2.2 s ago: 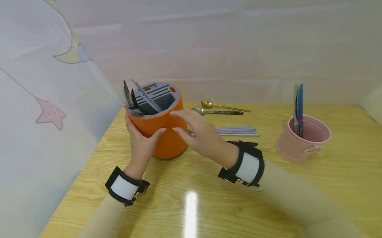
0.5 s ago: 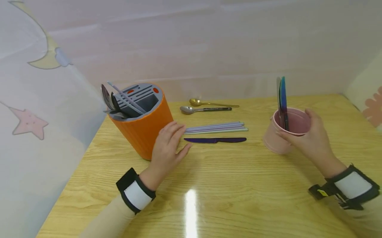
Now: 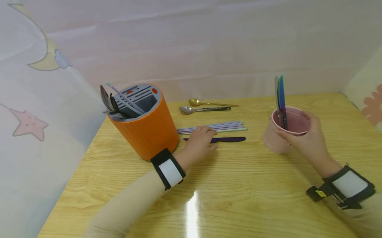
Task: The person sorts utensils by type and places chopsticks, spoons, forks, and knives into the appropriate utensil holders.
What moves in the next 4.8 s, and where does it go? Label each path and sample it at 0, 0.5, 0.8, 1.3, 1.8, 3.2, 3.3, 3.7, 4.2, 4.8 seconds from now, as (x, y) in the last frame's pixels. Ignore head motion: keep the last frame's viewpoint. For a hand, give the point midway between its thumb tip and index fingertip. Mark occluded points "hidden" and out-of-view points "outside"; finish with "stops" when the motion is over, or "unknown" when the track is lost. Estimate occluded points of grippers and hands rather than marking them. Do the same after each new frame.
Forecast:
dark purple knife: (216, 139) (217, 140) (217, 140) (224, 141) (225, 141) (255, 108) (258, 109) (274, 115) (272, 115) (278, 112)
left hand: (221, 140) (223, 141) (222, 141) (225, 141) (228, 144) (270, 114) (274, 116) (286, 129) (287, 131) (235, 134)

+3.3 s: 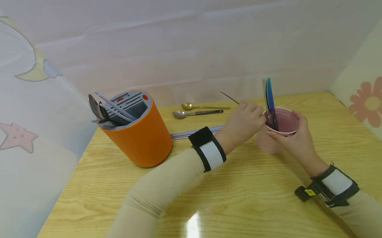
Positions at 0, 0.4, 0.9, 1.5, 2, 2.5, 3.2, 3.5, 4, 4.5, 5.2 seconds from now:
dark purple knife: (248, 110) (264, 116) (262, 117) (267, 113) stops
pale green chopstick: (182, 138) (182, 138) (182, 138) (182, 138) (182, 138) (182, 138) (182, 138) (182, 138) (182, 138) (203, 136) (203, 133)
left hand: (264, 117) (276, 129) (277, 131) (227, 136) (197, 138) (177, 141) (114, 132) (113, 130) (114, 128) (117, 126) unknown
right hand: (287, 121) (289, 122) (289, 121) (290, 120) (289, 111) (266, 122) (237, 132) (231, 133) (218, 135) (215, 135) (214, 135)

